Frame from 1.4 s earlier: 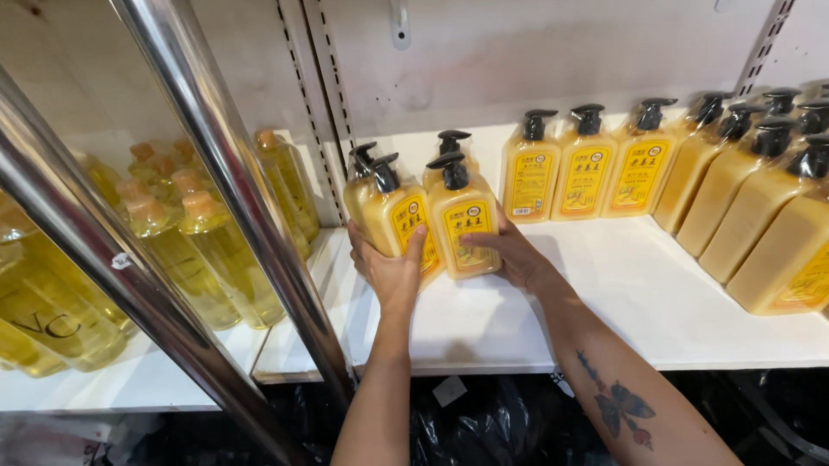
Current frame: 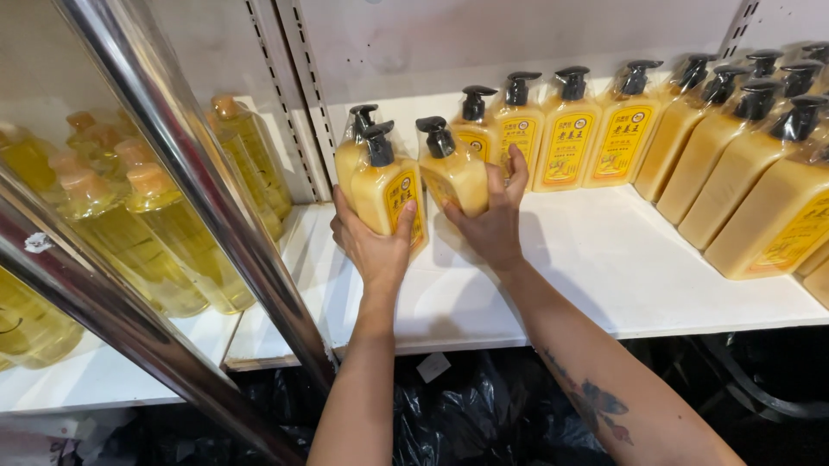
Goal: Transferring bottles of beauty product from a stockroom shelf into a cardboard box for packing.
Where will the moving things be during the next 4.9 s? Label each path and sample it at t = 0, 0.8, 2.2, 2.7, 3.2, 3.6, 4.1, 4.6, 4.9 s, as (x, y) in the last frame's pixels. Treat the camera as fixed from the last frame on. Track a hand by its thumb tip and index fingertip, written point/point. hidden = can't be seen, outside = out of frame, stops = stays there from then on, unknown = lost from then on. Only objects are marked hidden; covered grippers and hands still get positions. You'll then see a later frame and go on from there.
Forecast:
pair of yellow pump bottles: (461, 171) (452, 176) (492, 188) outside hidden hidden hidden hidden hidden
right hand: (447, 202)/(481, 161) (431, 221)/(462, 168) (490, 228)/(525, 175) unknown

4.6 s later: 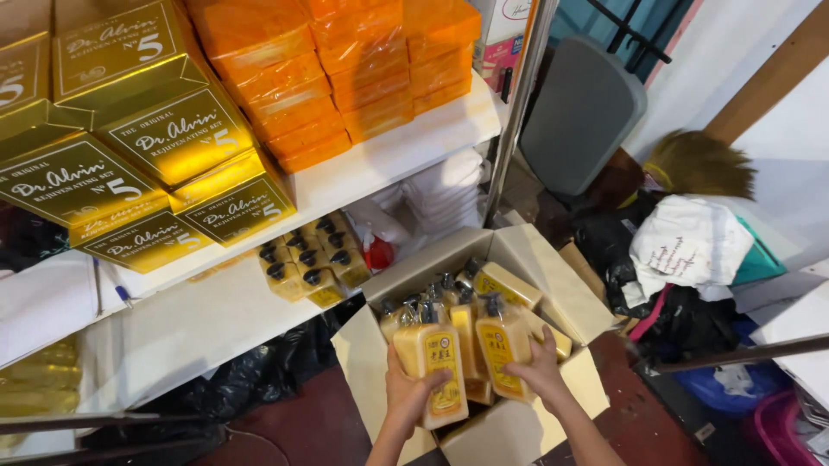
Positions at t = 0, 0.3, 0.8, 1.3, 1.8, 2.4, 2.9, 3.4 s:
pair of yellow pump bottles: (433, 366) (430, 360) (423, 361) (450, 340) (491, 329) (442, 348) (451, 338) (466, 318)
pair of yellow pump bottles: (505, 347) (508, 332) (512, 338) (522, 326) (543, 320) stops
yellow pump bottle: (508, 285) (508, 285) (508, 285) (508, 285) (508, 285) (507, 265) (519, 259) (519, 259)
yellow pump bottle: hidden hidden (472, 273) (493, 279) stops
left hand: (446, 373)/(404, 340) (445, 366)/(400, 337) (437, 368)/(378, 340) (458, 339)/(419, 323) (496, 323)/(493, 313) (444, 345)/(435, 339) (455, 332)/(442, 322) (461, 328)/(427, 303)
right hand: (506, 365)/(522, 330) (509, 347)/(515, 317) (475, 288)/(482, 259) (489, 323)/(495, 302) (527, 325)/(523, 307) (519, 273)/(514, 250) (489, 291)/(491, 266) (466, 349)/(463, 311)

